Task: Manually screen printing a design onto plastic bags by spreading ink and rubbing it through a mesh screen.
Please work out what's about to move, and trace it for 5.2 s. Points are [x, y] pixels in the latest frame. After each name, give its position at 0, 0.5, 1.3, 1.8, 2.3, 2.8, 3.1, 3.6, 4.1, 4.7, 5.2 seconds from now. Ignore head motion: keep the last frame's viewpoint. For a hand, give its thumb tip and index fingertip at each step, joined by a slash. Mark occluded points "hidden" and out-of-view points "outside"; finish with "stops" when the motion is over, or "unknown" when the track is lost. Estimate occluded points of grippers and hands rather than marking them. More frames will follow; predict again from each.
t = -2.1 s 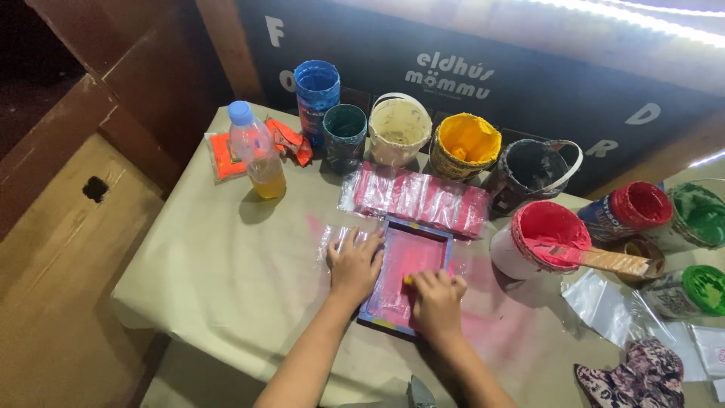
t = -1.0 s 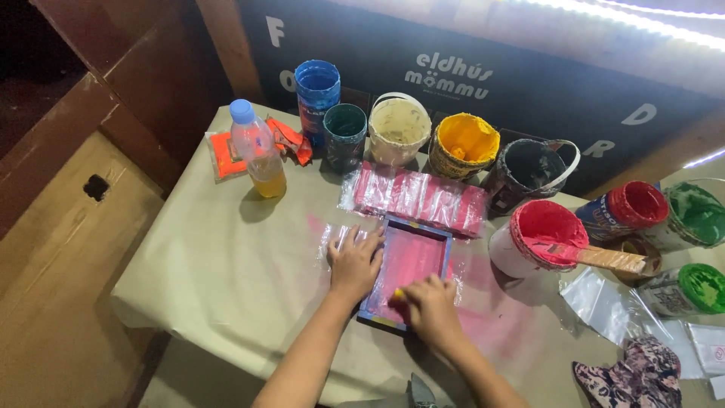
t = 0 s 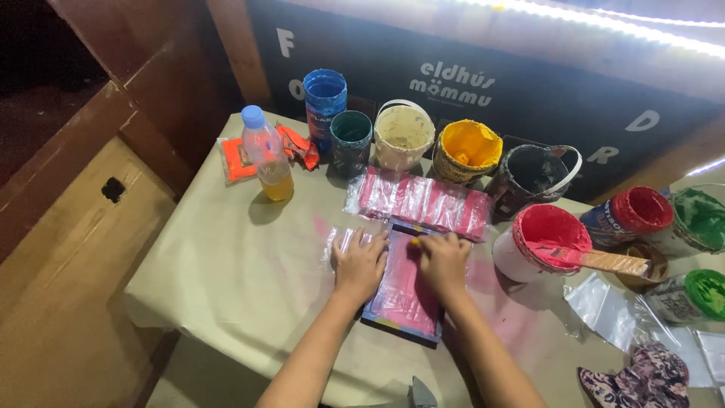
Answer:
small yellow squeegee: [416, 241] [400, 314] [407, 320] [434, 241] [419, 285] [429, 265] [431, 257] [419, 299] [407, 296] [429, 252] [421, 286]
left hand: [383, 254]/[386, 244] [386, 252]/[388, 233] [386, 254]/[390, 241] [394, 294]/[386, 252] [392, 330]/[381, 267] stops
right hand: [421, 248]/[416, 243] [408, 320]/[402, 313] [416, 328]/[408, 319] [440, 244]/[436, 241] [424, 293]/[419, 284] [430, 267]/[427, 264] [439, 270]/[431, 257] [419, 304]/[407, 309] [408, 307]/[408, 294] [434, 259]/[429, 249] [418, 289]/[410, 294]

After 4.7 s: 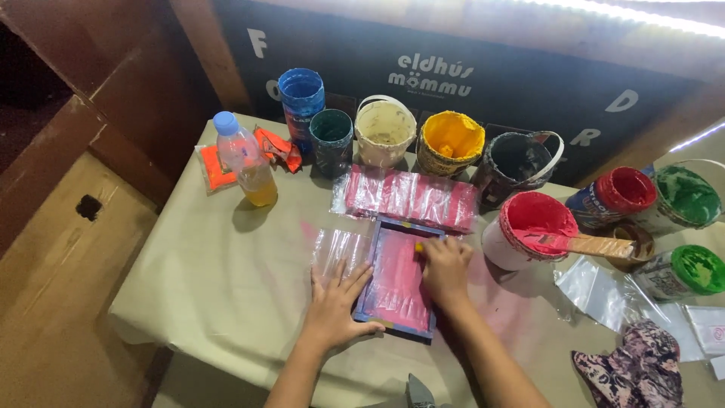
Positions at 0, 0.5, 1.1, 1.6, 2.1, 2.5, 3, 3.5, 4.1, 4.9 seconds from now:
small yellow squeegee: [419, 247] [413, 282] [400, 303] [408, 236] [394, 302] [411, 252] [417, 271] [419, 267] [398, 310] [399, 291]
left hand: [385, 329]/[372, 269] [386, 328]/[373, 269] [387, 329]/[373, 268] [386, 330]/[372, 268] [386, 329]/[372, 269] [386, 330]/[372, 268] [380, 305]/[373, 269] [375, 273]/[377, 267] stops
right hand: [424, 254]/[419, 244] [410, 286]/[402, 291] [415, 318]/[400, 300] [409, 240]/[407, 237] [395, 309]/[390, 305] [410, 257]/[411, 256] [417, 277]/[413, 278] [430, 275]/[421, 269] [401, 316]/[399, 318] [402, 297]/[397, 288]

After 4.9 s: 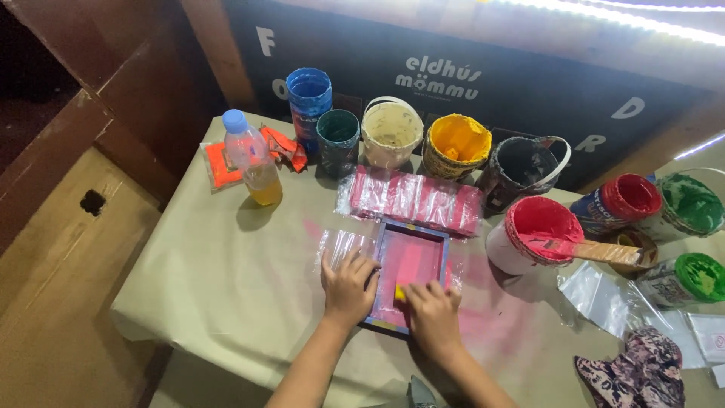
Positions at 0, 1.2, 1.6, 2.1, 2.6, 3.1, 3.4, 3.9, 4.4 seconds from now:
small yellow squeegee: [401, 294] [421, 250] [401, 288] [410, 240] [392, 314] [411, 258] [402, 315] [426, 254] [405, 321]
left hand: [376, 273]/[380, 270] [375, 273]/[379, 267] [375, 273]/[380, 265] [377, 273]/[379, 257] stops
right hand: [404, 300]/[400, 290] [424, 254]/[419, 249] [405, 296]/[402, 290] [413, 243]/[411, 240] [395, 318]/[389, 311] [414, 263]/[407, 258] [410, 321]/[403, 311] [437, 264]/[427, 253] [414, 330]/[407, 320]

